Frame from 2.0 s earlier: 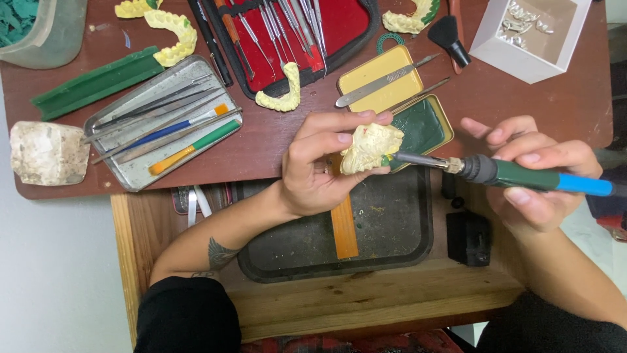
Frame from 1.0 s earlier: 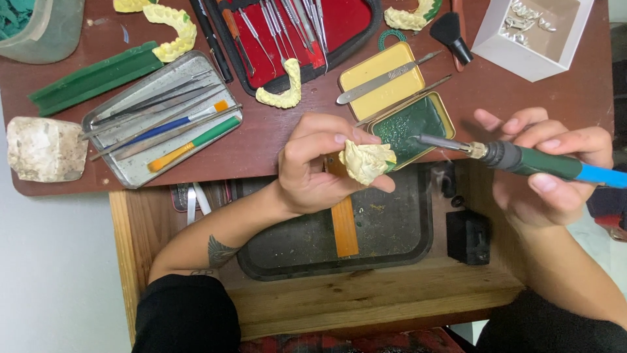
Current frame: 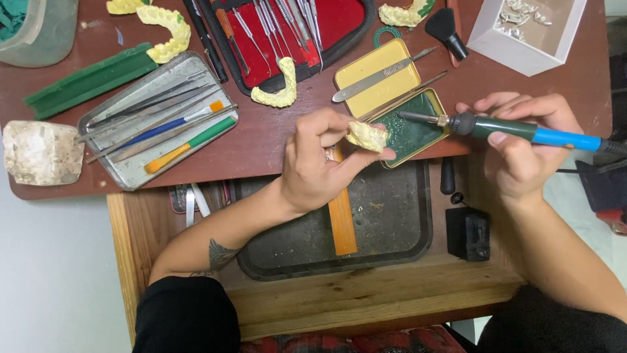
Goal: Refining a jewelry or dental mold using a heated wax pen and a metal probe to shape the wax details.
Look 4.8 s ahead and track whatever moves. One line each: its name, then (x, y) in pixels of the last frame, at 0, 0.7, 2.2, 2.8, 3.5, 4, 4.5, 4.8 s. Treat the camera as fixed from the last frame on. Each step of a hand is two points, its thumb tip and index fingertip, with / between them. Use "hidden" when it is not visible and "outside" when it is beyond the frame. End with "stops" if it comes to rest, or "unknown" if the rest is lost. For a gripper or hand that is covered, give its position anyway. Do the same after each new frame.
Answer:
yellow dental mold with green wax: (367, 137) (362, 143) (356, 145) stops
green and blue heated wax pen: (504, 128) (519, 134) (500, 165) stops
left hand: (388, 157)/(348, 126) (390, 164)/(343, 127) (382, 159)/(331, 129) (383, 161)/(330, 129) (382, 159)/(330, 131) stops
right hand: (493, 132)/(512, 118) (522, 143)/(540, 122) (503, 182)/(523, 159) (502, 182)/(521, 158) stops

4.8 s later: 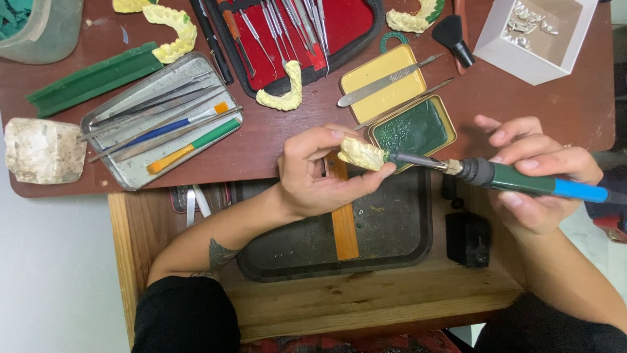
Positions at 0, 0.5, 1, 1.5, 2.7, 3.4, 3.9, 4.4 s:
yellow dental mold with green wax: (362, 154) (362, 154) (362, 147) (362, 148) (374, 124) (370, 129) stops
green and blue heated wax pen: (505, 176) (509, 176) (521, 157) (505, 146) (503, 141) (516, 145) (505, 164) (503, 163)
left hand: (388, 168)/(336, 140) (389, 169)/(336, 139) (385, 170)/(336, 124) (385, 165)/(343, 127) (389, 150)/(371, 103) (389, 154)/(357, 112) (388, 154)/(351, 113) (388, 152)/(351, 112)
right hand: (505, 193)/(524, 171) (511, 194)/(533, 172) (525, 172)/(545, 147) (505, 153)/(518, 134) (498, 142)/(513, 131) (520, 153)/(539, 134) (501, 177)/(519, 155) (500, 176)/(519, 156)

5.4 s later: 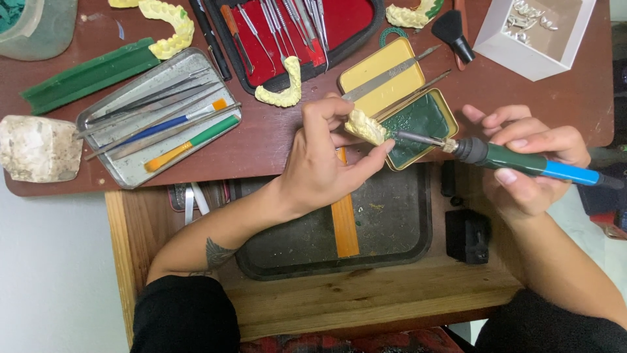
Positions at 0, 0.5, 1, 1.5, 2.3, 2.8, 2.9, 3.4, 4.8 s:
yellow dental mold with green wax: (365, 126) (365, 127) (366, 129) (366, 130) (372, 137) (371, 136) (371, 135) (371, 136) (373, 145)
green and blue heated wax pen: (504, 157) (504, 158) (505, 156) (506, 155) (505, 169) (503, 167) (503, 167) (503, 166) (522, 159)
left hand: (388, 150)/(350, 109) (389, 149)/(350, 111) (388, 150)/(349, 114) (387, 150)/(349, 114) (388, 150)/(353, 123) (387, 148)/(353, 121) (387, 149)/(353, 122) (387, 149)/(353, 122) (377, 170)/(346, 140)
right hand: (501, 171)/(520, 151) (502, 171)/(521, 151) (503, 169)/(521, 149) (502, 169)/(522, 149) (508, 185)/(531, 164) (505, 182)/(525, 162) (505, 182)/(525, 162) (504, 181)/(526, 161) (528, 178)/(549, 152)

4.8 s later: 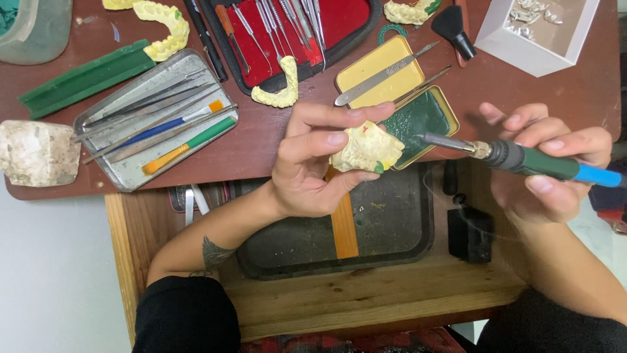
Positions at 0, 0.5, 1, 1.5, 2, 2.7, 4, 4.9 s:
yellow dental mold with green wax: (368, 148) (371, 147) (372, 150) (371, 122) (384, 147) (358, 105) (411, 238) (389, 255)
green and blue heated wax pen: (524, 159) (522, 158) (598, 134) outside hidden hidden hidden hidden
flat-handled metal carving tool: (386, 73) (386, 73) (386, 73) (386, 73) (386, 73) (386, 73) outside outside
left hand: (373, 173)/(340, 145) (373, 168)/(342, 149) (371, 168)/(347, 151) (370, 159)/(326, 64) (384, 186)/(363, 101) (349, 149)/(326, 57) (409, 287)/(401, 219) (416, 284)/(400, 246)
right hand: (530, 179)/(552, 152) (527, 177)/(550, 150) (622, 163)/(624, 129) outside (520, 135)/(529, 131) (560, 187)/(563, 180) (617, 190)/(620, 144) (453, 305)/(485, 307)

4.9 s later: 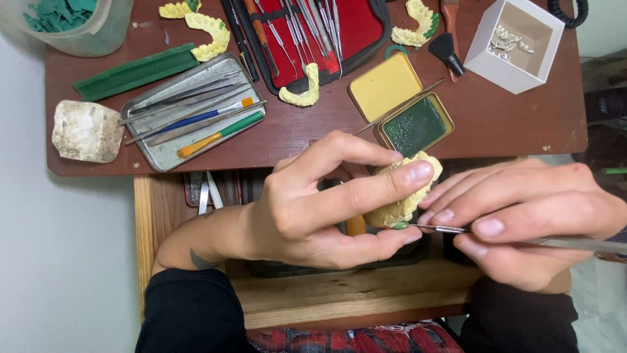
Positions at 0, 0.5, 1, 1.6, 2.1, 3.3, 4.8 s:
yellow dental mold with green wax: (404, 192) (404, 194) (413, 197) (412, 196) (414, 197) (413, 203) (424, 197)
flat-handled metal carving tool: (544, 241) (543, 268) (541, 276) (539, 278) (536, 286) (536, 285) (547, 282)
left hand: (423, 224)/(416, 172) (422, 234)/(409, 172) (416, 251)/(406, 167) (414, 248)/(407, 167) (416, 253)/(409, 164) (416, 258)/(412, 179) (412, 253)/(419, 167)
right hand: (454, 242)/(479, 231) (444, 253)/(471, 252) (431, 253)/(461, 258) (427, 256)/(457, 260) (431, 270)/(448, 257) (433, 262)/(461, 261) (433, 247)/(466, 264)

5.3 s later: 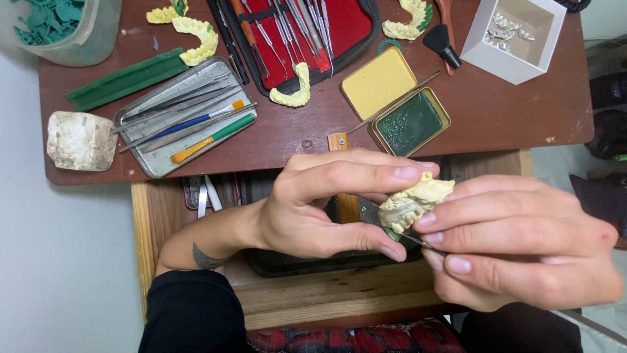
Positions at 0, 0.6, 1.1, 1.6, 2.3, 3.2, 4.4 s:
yellow dental mold with green wax: (413, 202) (412, 204) (412, 203) (411, 204) (408, 207) (406, 208) (370, 230)
flat-handled metal carving tool: (529, 297) (527, 295) (525, 290) (524, 289) (520, 292) (521, 292) (502, 295)
left hand: (400, 263)/(405, 175) (399, 264)/(406, 178) (400, 261)/(406, 177) (398, 260)/(404, 177) (396, 264)/(401, 182) (388, 267)/(392, 177) (348, 246)/(340, 257)
right hand: (427, 264)/(446, 261) (425, 262)/(447, 263) (423, 255)/(442, 260) (422, 259)/(438, 262) (416, 273)/(440, 269) (417, 268)/(454, 268) (407, 252)/(427, 252)

